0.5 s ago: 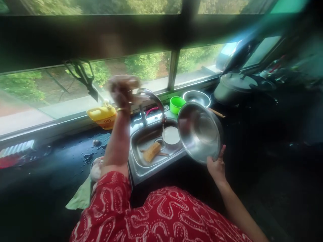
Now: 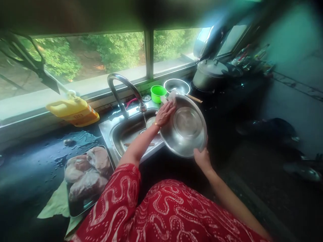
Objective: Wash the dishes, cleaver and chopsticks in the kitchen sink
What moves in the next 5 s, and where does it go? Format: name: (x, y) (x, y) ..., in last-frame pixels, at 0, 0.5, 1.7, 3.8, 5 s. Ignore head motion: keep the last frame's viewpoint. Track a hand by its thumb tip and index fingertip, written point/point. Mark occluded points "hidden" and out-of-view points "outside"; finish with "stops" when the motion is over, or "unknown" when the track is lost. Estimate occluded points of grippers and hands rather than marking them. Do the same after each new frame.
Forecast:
large stainless steel basin: (184, 125) (191, 133) (196, 140) outside outside
small white wiping cloth: (169, 99) (199, 151) (190, 125) hidden (9, 203)
yellow-brown dish sponge: (137, 144) (137, 144) hidden (137, 145) (153, 140)
orange bowl with white inside: (152, 123) (152, 123) (152, 123) (152, 123) (136, 128)
left hand: (170, 113)/(174, 108) (200, 163)/(208, 159) (202, 137)/(202, 130) unknown
right hand: (196, 149)/(205, 136) (204, 157)/(203, 153) (216, 165)/(212, 159) (133, 155)/(130, 154) (150, 137)/(149, 137)

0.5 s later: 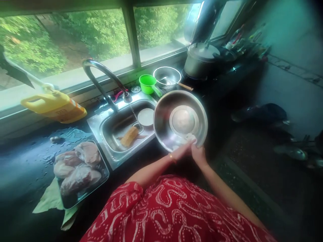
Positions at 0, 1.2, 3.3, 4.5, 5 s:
large stainless steel basin: (181, 122) (185, 128) outside stops
small white wiping cloth: (190, 139) (180, 114) hidden outside outside
yellow-brown dish sponge: (130, 136) hidden (129, 138) (146, 132) (144, 132)
orange bowl with white inside: (146, 118) (146, 118) (146, 118) (126, 121) (112, 129)
left hand: (189, 151)/(197, 146) (192, 126)/(192, 118) unknown
right hand: (193, 145)/(193, 141) (203, 151)/(200, 146) (123, 148)/(121, 147) (141, 130)/(140, 129) unknown

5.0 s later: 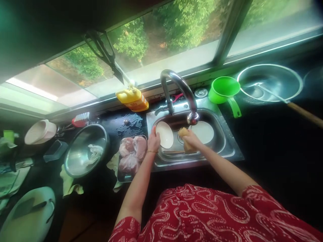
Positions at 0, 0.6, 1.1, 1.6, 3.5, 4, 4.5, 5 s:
yellow-brown dish sponge: (190, 144) (187, 144) (180, 145) (202, 146) hidden hidden hidden (193, 142)
orange bowl with white inside: (164, 135) (195, 130) (185, 137) (189, 135) (184, 128) (183, 131) (183, 134) (179, 136)
left hand: (158, 133)/(154, 126) (187, 126)/(187, 123) (179, 131)/(178, 124) (168, 120)/(169, 122) (175, 121)/(179, 118) unknown

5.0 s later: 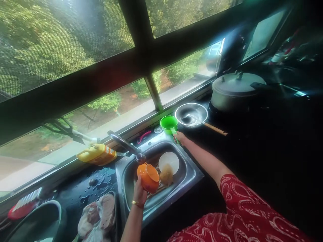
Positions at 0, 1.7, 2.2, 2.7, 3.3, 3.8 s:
yellow-brown dish sponge: (166, 175) (166, 175) (167, 180) (170, 167) (171, 165) (171, 164)
green plastic water scoop: (169, 124) (110, 179) (89, 185) (72, 189) stops
left hand: (142, 176)/(144, 171) (118, 182)/(123, 182) unknown
right hand: (173, 132)/(173, 135) (122, 194)/(124, 193) (163, 186)/(167, 174) (168, 163)/(165, 159) (170, 163)/(167, 161) (169, 160)/(167, 156)

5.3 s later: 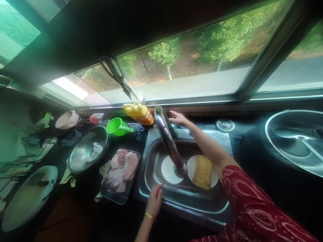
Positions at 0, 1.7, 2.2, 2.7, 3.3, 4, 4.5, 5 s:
small white wiping cloth: (95, 151) hidden (149, 160) (208, 126) (183, 122) (183, 128) (171, 157) (190, 142)
red-handled peeler: (169, 118) (176, 127) stops
right hand: (171, 119)/(173, 112) (217, 209)/(222, 205) (160, 196)/(165, 184) (215, 122)/(209, 119) (181, 130)/(178, 127) (189, 132)/(188, 133) (175, 157)/(171, 158) (195, 147)/(191, 147)

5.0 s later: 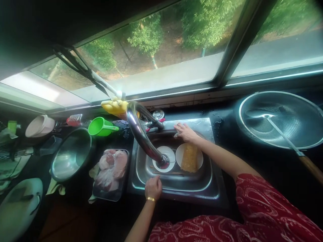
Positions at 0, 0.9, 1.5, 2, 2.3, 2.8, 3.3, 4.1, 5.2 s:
small white wiping cloth: (177, 132) (187, 128) (205, 108) (196, 119) (201, 113) (229, 177) outside (260, 172) (297, 163)
right hand: (180, 137)/(178, 138) (189, 131)/(184, 125) (207, 113)/(199, 111) (195, 130)/(188, 125) (197, 123)/(192, 117) (223, 191)/(218, 179) outside (275, 176)/(267, 166) (299, 168)/(294, 158)

